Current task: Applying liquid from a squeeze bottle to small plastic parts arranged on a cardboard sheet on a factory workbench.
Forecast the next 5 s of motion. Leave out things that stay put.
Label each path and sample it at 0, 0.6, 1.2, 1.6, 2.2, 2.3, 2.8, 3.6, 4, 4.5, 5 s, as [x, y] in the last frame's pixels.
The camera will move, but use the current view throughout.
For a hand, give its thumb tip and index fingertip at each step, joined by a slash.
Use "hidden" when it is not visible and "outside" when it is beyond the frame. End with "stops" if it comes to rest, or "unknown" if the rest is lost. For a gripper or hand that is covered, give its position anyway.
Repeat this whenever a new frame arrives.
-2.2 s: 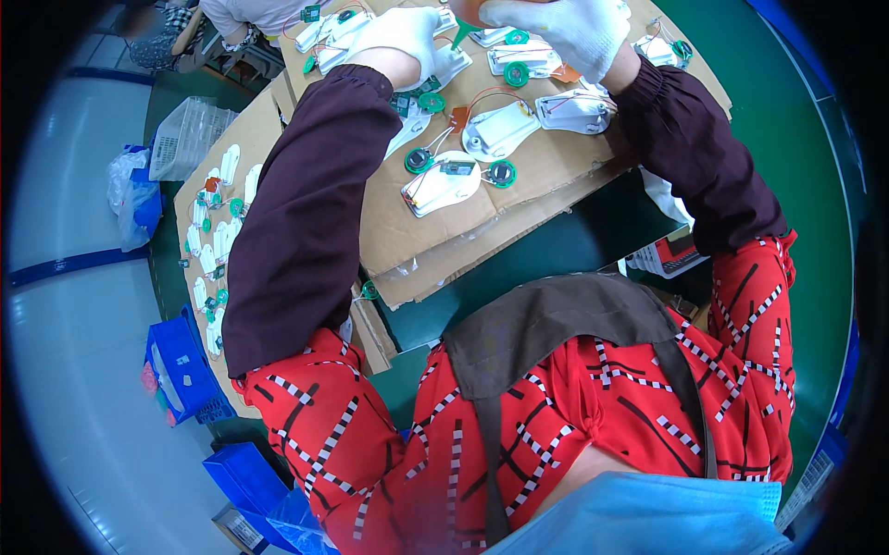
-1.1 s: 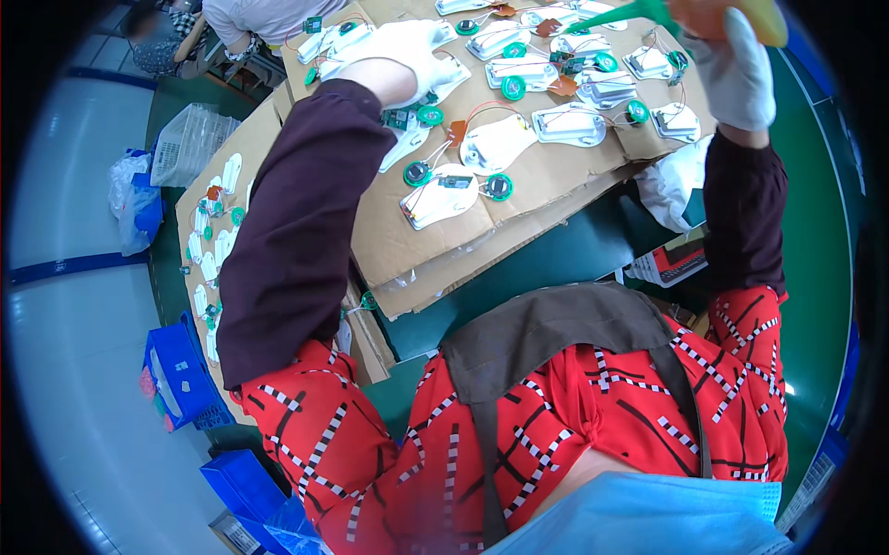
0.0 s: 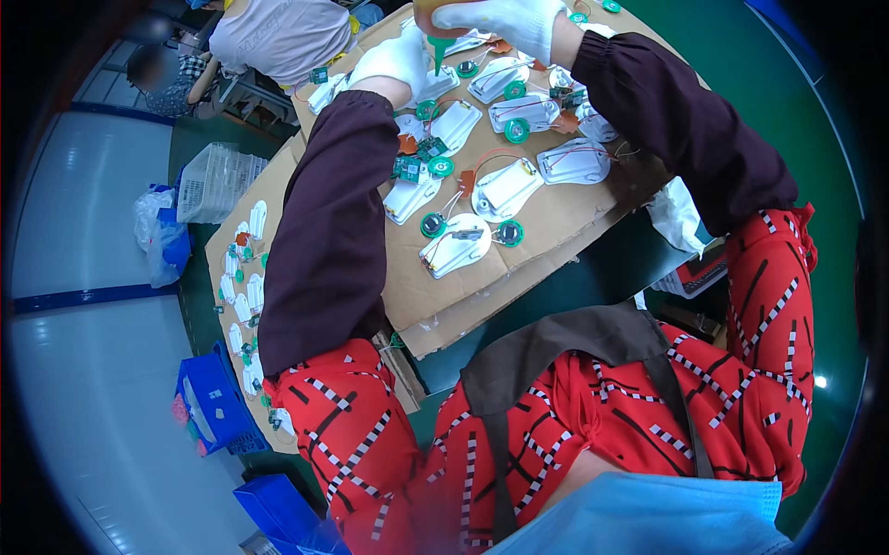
amber squeeze bottle with green nozzle: [444, 14] [433, 22] [431, 30] [438, 39] [436, 43] [434, 43] [429, 43] [775, 103] [720, 174] [677, 164] [637, 165]
left hand: [424, 52]/[411, 47] [449, 79]/[420, 54] [449, 82]/[424, 60] [438, 84]/[418, 63] [448, 83]/[418, 59] [445, 86]/[416, 61] [451, 84]/[419, 60] [423, 57]/[399, 32] [561, 167]/[553, 148] [529, 155]/[518, 144] [530, 144]/[527, 102]
right hand: [437, 18]/outside [431, 31]/outside [432, 41]/outside stops

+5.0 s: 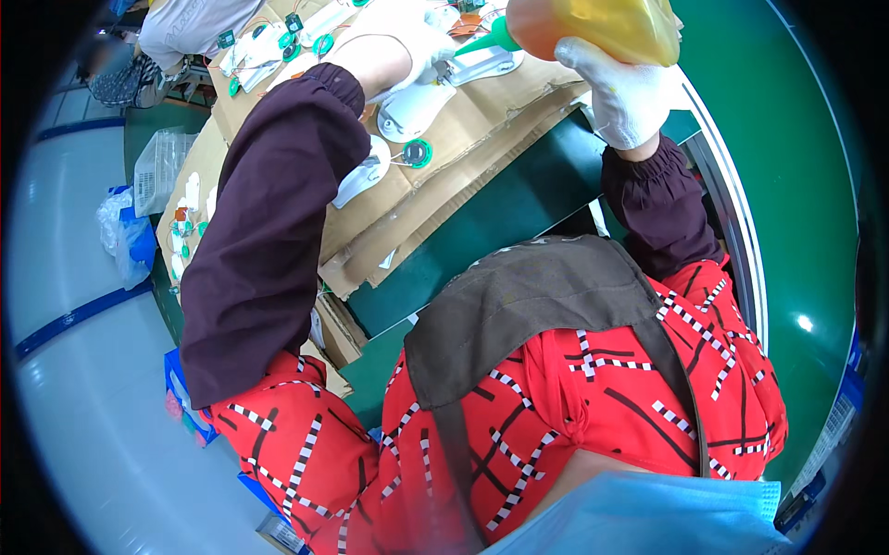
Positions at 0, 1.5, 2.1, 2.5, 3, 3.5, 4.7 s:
amber squeeze bottle with green nozzle: [586, 26] [585, 16] [596, 28] [600, 31] [700, 48] [690, 20] [549, 34]
white plastic shell with wires: [414, 111] [414, 111] [414, 111] [414, 111] [376, 83] [400, 102] [402, 103]
left hand: [449, 38]/outside [442, 34]/outside [453, 44]/[450, 13] [439, 39]/[442, 7] [407, 24]/[408, 11] [411, 55]/[425, 40] [398, 46]/[416, 31]
right hand: [554, 49]/outside [561, 17]/outside [564, 58]/outside [576, 54]/outside [732, 62]/[699, 35] [725, 39]/[692, 11] [526, 72]/[531, 16]

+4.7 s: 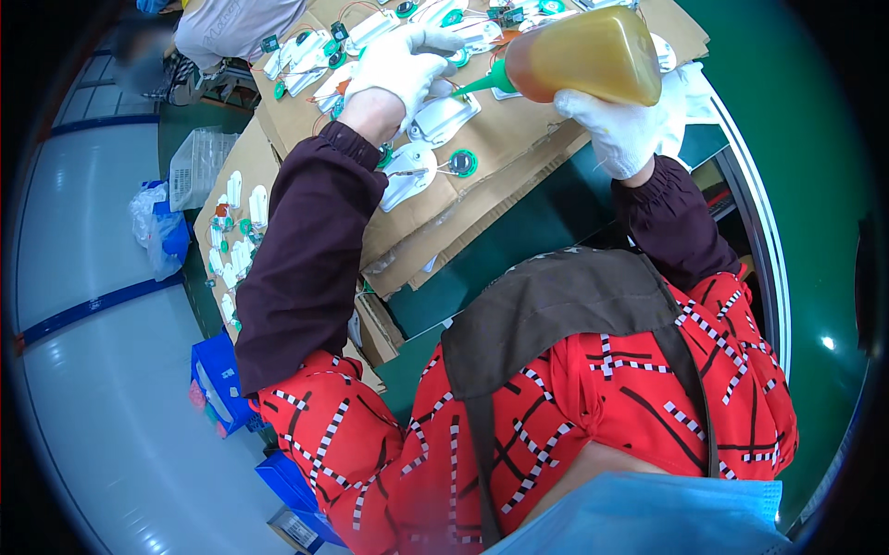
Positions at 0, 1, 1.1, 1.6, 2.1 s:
amber squeeze bottle with green nozzle: [581, 58] [585, 47] [581, 46] [566, 41] [541, 42]
left hand: [440, 64]/[456, 48] [465, 102]/[424, 95] [467, 102]/[427, 95] [466, 96]/[418, 97] [468, 93]/[419, 96]
right hand: [560, 96]/[563, 40] [573, 70]/[590, 34] [566, 74]/[580, 34] [531, 85]/[552, 17] [504, 99]/outside

